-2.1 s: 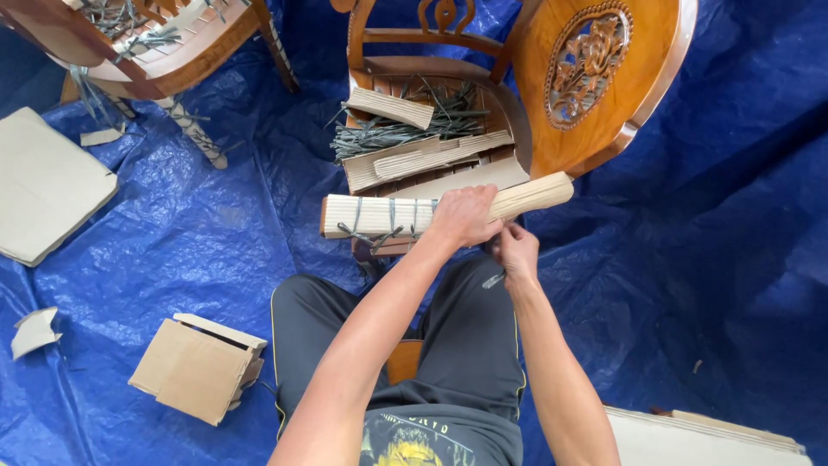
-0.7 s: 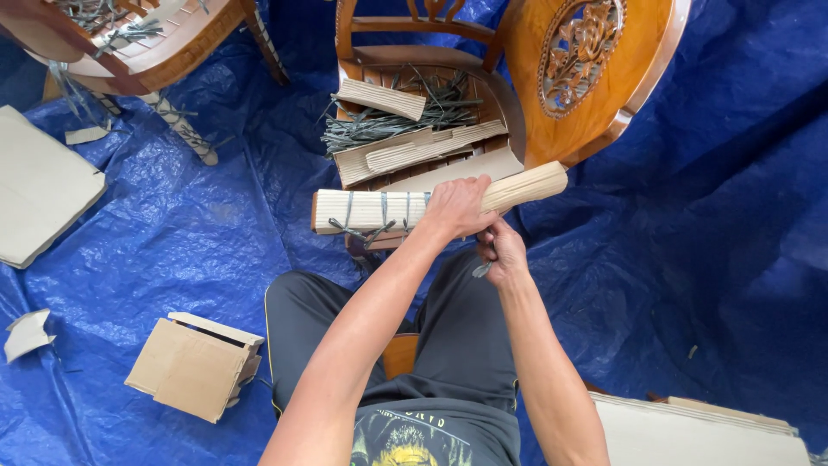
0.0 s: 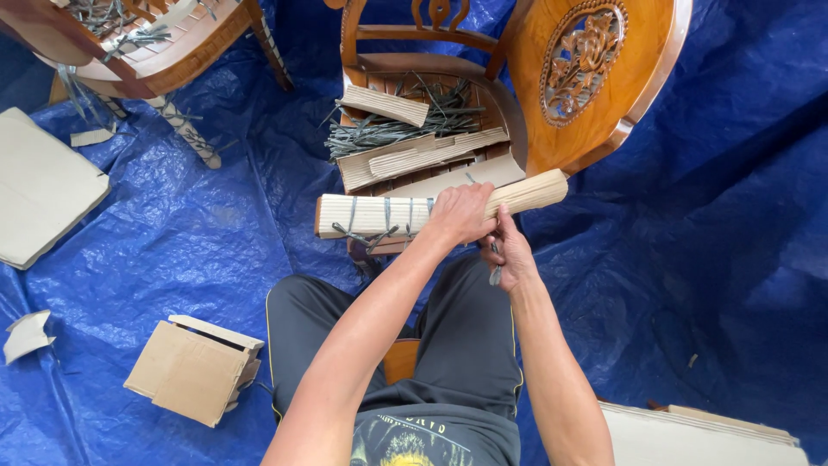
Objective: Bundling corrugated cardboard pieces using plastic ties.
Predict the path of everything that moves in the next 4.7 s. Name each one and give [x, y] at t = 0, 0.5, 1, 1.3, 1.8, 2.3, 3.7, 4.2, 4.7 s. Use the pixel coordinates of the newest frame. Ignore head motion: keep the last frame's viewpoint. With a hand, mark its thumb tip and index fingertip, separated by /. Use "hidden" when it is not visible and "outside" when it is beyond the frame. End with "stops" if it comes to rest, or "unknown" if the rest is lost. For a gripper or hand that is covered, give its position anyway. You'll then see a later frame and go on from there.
gray plastic tie: [495, 256] [495, 250] [494, 249] [497, 243] [496, 240] [499, 226] [498, 197] [501, 209] [500, 217]
left hand: [495, 216]/[483, 199] [496, 203]/[484, 175] [489, 187]/[484, 188] [494, 185]/[488, 182] [494, 185]/[487, 185] [495, 185]/[488, 185] [492, 208]/[497, 201] [494, 209]/[497, 204] [495, 219]/[498, 212]
right hand: [506, 205]/[491, 221] [505, 206]/[490, 226] [502, 212]/[489, 234] [498, 214]/[500, 241] [501, 215]/[497, 231] [496, 226]/[498, 230] [501, 195]/[502, 195] [500, 209]/[499, 200] [498, 220]/[496, 204]

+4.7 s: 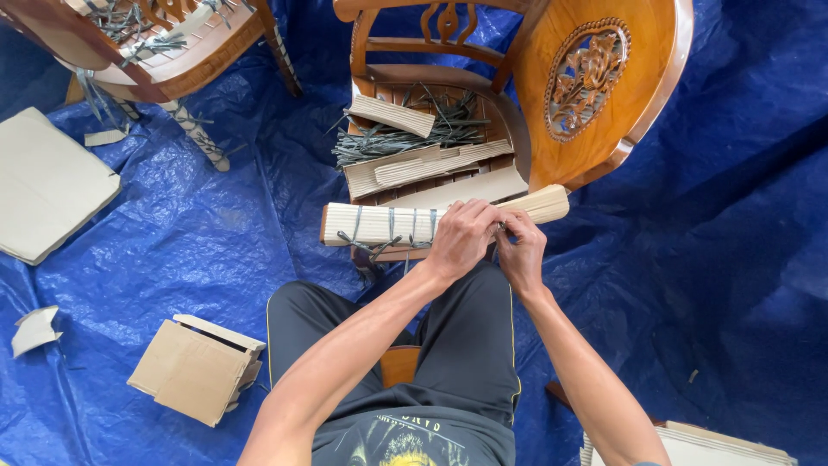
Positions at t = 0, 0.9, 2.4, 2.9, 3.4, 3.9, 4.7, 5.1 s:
left hand: [494, 226]/[498, 220] [491, 220]/[492, 211] [501, 214]/[491, 211] [502, 213]/[497, 214] [506, 219]/[503, 219] [499, 219]/[495, 213] [491, 205]/[484, 200] [489, 203]/[481, 196]
right hand: [498, 227]/[496, 212] [501, 213]/[498, 219] [502, 226]/[511, 222] [504, 228]/[509, 225] [501, 228]/[509, 230] [502, 233]/[509, 240] [491, 254]/[492, 264] [485, 265]/[489, 263]

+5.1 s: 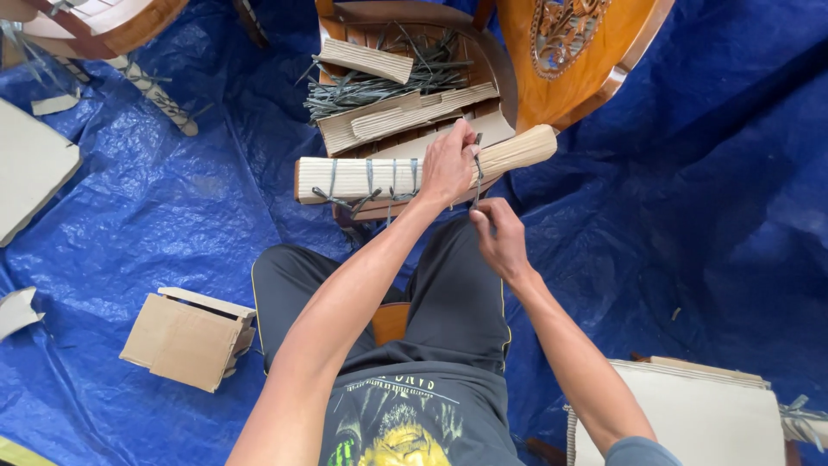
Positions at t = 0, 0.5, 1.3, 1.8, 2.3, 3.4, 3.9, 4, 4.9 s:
gray plastic tie: [479, 175] [478, 159] [481, 164] [484, 163] [479, 146] [479, 154] [478, 153] [475, 152] [481, 157]
left hand: [477, 146]/[468, 139] [478, 145]/[468, 139] [474, 153]/[475, 149] [471, 156]/[472, 151] [483, 152]/[478, 145] [476, 160]/[477, 155] stops
right hand: [474, 211]/[478, 209] [488, 188]/[480, 170] [494, 165]/[494, 164] [501, 155]/[496, 157] [485, 157]/[484, 156] [482, 163]/[491, 166] [485, 161]/[490, 153] [485, 162]/[490, 155] [485, 170]/[490, 170]

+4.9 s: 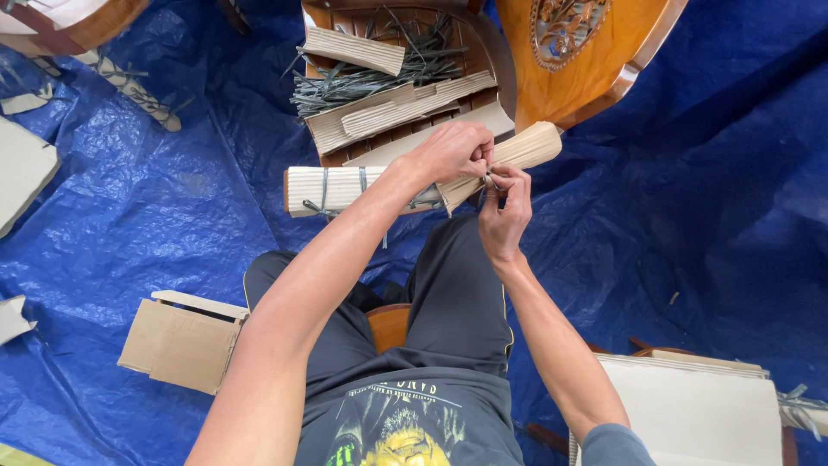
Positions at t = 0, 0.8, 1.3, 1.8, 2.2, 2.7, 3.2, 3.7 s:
tan corrugated cardboard wrap: [505, 158] [513, 164] [524, 185] [506, 163] [605, 247] stops
gray plastic tie: [488, 179] [511, 192] [577, 240] [637, 287] stops
large cream cardboard sheet: [688, 414] [688, 414] [688, 414] [688, 414] outside outside [623, 264] [550, 287]
left hand: [481, 168]/[480, 157] [481, 158]/[483, 153] [476, 170]/[480, 166] [456, 150]/[457, 148] [581, 258]/[596, 249] [572, 449]/[624, 463] [589, 328]/[645, 329] [515, 324]/[553, 314]
right hand: [489, 178]/[495, 178] [500, 249]/[513, 226] [618, 410]/[638, 388] outside outside outside outside outside

